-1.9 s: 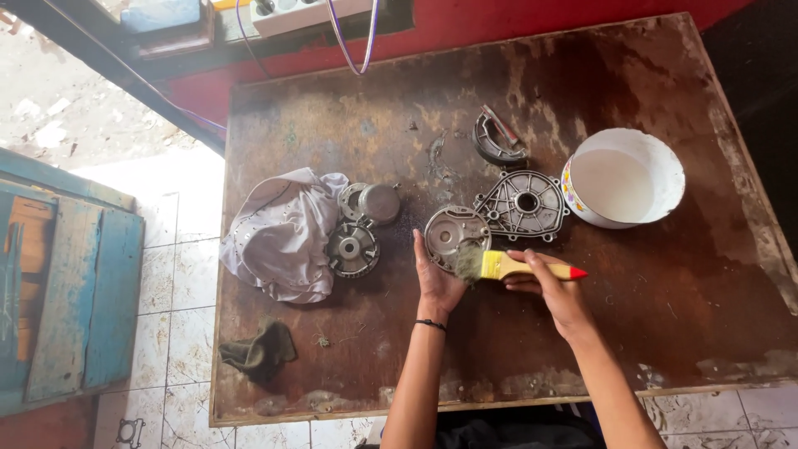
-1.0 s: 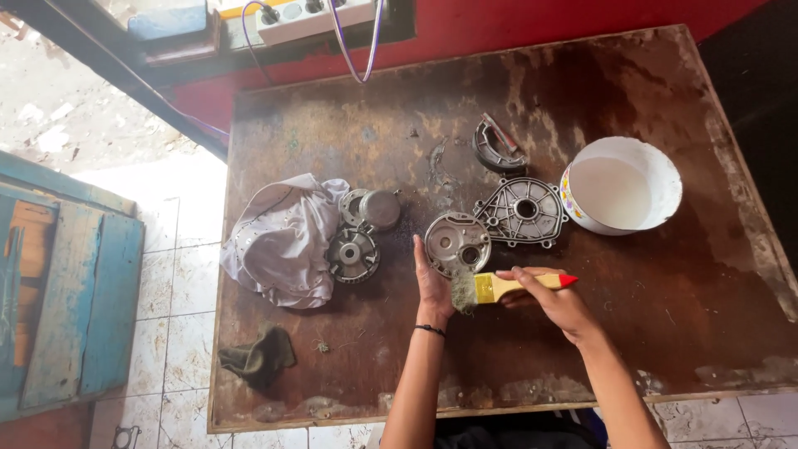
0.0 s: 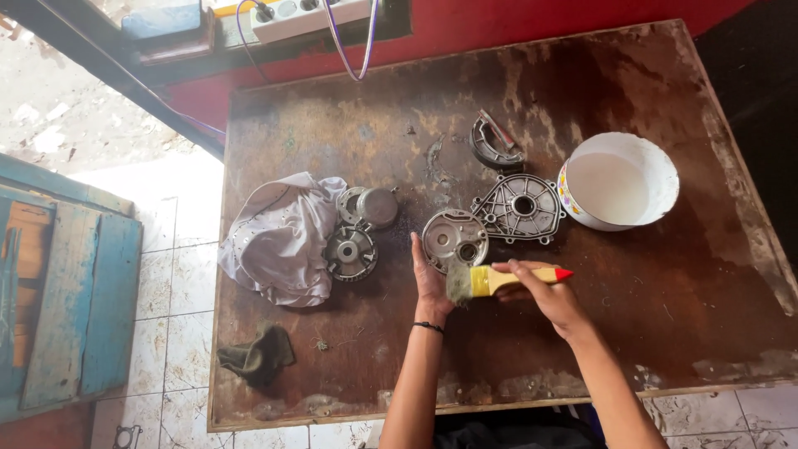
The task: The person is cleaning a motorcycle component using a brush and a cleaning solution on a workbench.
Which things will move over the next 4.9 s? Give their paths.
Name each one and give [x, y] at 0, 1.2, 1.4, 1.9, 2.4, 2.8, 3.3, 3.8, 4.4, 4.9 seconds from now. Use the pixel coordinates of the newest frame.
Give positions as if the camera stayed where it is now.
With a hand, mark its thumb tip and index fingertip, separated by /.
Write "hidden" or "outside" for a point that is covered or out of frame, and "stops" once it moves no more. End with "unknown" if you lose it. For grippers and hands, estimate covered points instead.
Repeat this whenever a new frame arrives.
yellow paintbrush with red tip: [506, 278] [502, 270] [506, 263] [515, 255] [500, 268] [505, 263] [523, 251] [499, 270] [527, 256] [507, 272]
right hand: [515, 265]/[498, 268] [510, 261]/[494, 257] [518, 253]/[500, 250] [528, 248]/[512, 242] [512, 258]/[495, 257] [518, 252]/[501, 251] [542, 243]/[522, 240] [511, 258]/[495, 256] [546, 246]/[526, 244] [519, 262]/[506, 257]

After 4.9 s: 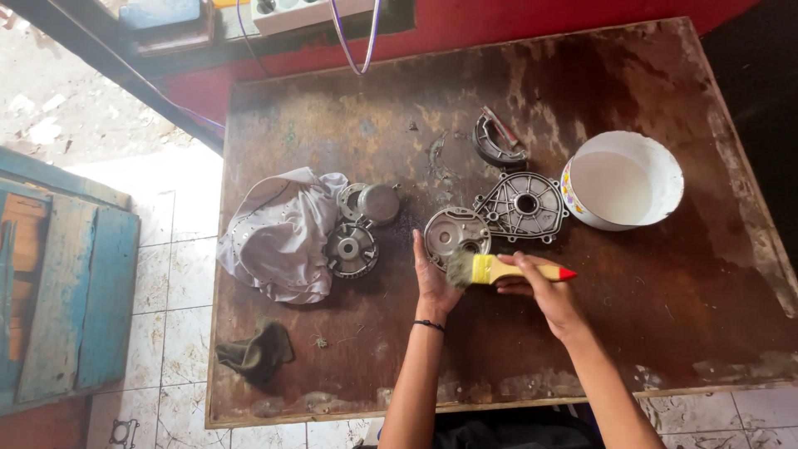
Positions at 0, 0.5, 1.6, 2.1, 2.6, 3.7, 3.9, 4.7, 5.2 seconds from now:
yellow paintbrush with red tip: [510, 269] [518, 262] [518, 259] [503, 276] [518, 262] [514, 263] [507, 273] [523, 258] [511, 274]
right hand: [522, 259]/[508, 255] [532, 250]/[513, 252] [533, 249]/[514, 248] [513, 263]/[495, 264] [533, 252]/[515, 251] [528, 252]/[509, 250] [516, 259]/[500, 260] [537, 247]/[519, 247] [520, 260]/[504, 263]

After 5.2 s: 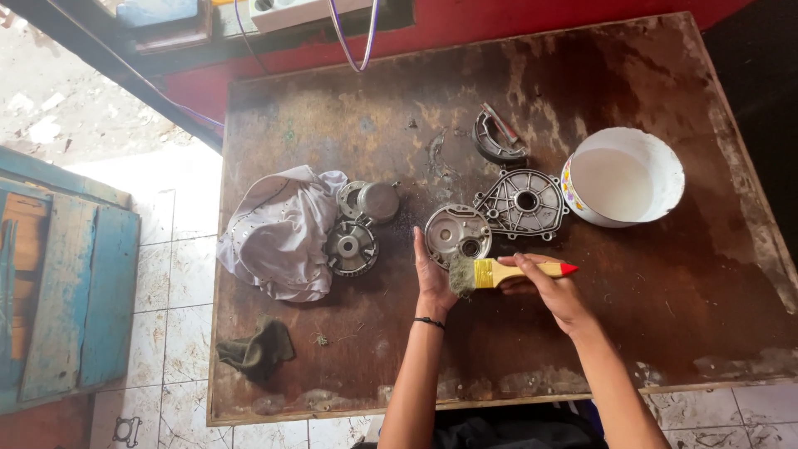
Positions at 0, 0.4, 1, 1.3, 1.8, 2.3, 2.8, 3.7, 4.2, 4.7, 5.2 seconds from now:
yellow paintbrush with red tip: [511, 272] [512, 271] [508, 273] [520, 263] [504, 275] [526, 258] [512, 273] [523, 263] [520, 268] [512, 272] [524, 261]
right hand: [520, 258]/[504, 261] [523, 258]/[505, 261] [522, 261]/[505, 260] [536, 253]/[519, 251] [517, 262]/[498, 262] [543, 248]/[523, 245] [524, 260]/[508, 259] [539, 252]/[521, 250] [533, 259]/[517, 258] [523, 259]/[507, 260] [539, 250]/[522, 249]

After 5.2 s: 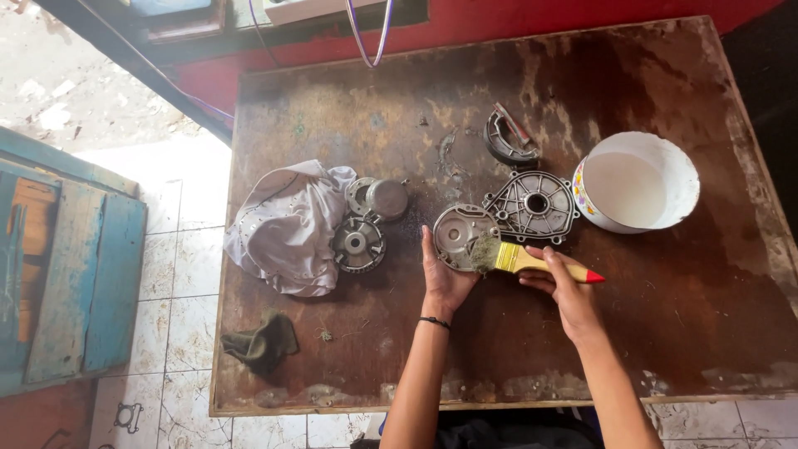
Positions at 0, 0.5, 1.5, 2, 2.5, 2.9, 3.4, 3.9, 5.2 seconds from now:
yellow paintbrush with red tip: [534, 262] [517, 278] [520, 277] [529, 268] [535, 265] [523, 271] [522, 271] [537, 262] [521, 275]
right hand: [549, 252]/[531, 250] [528, 267]/[513, 265] [532, 267]/[517, 264] [543, 257]/[526, 256] [551, 255]/[535, 252] [537, 261]/[520, 260] [534, 260]/[517, 260] [554, 253]/[537, 249] [532, 262]/[515, 262]

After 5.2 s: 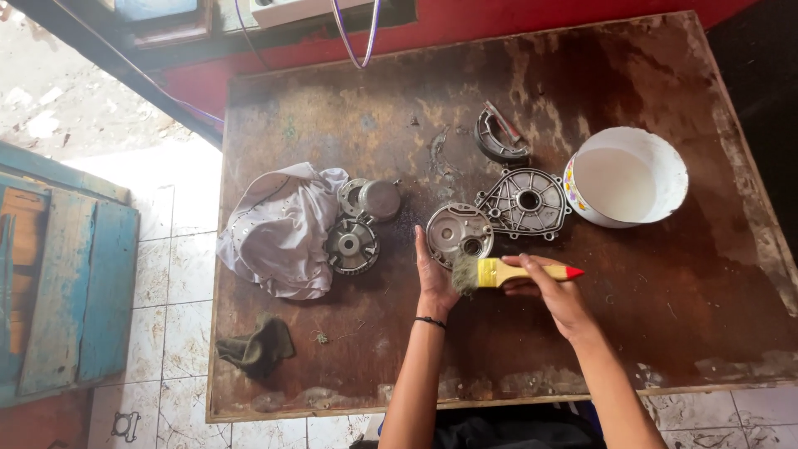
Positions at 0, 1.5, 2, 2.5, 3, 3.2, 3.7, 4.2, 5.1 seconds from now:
yellow paintbrush with red tip: [515, 272] [513, 267] [523, 257] [514, 268] [510, 271] [514, 271] [525, 259] [525, 262] [531, 252]
right hand: [525, 259]/[508, 259] [525, 255]/[506, 255] [536, 247]/[519, 246] [525, 257]/[509, 256] [520, 258]/[503, 260] [525, 259]/[508, 260] [538, 248]/[520, 248] [538, 250]/[520, 250] [549, 240]/[528, 238]

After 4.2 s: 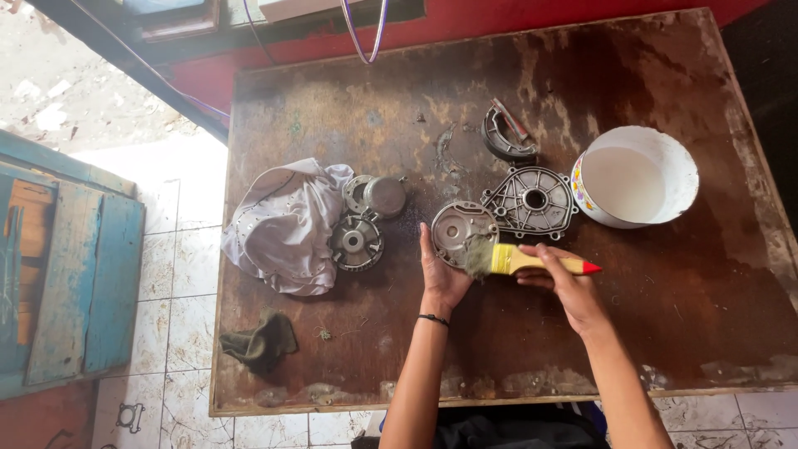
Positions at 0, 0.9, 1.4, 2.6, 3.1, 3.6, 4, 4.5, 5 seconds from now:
yellow paintbrush with red tip: [530, 261] [536, 251] [522, 257] [508, 252] [516, 244] [502, 247] [513, 245] [510, 254] [515, 259]
right hand: [543, 250]/[525, 249] [554, 239]/[534, 237] [537, 244]/[518, 245] [521, 241]/[503, 241] [532, 235]/[515, 232] [513, 237]/[495, 236] [525, 232]/[508, 232] [524, 245]/[506, 244] [529, 250]/[511, 248]

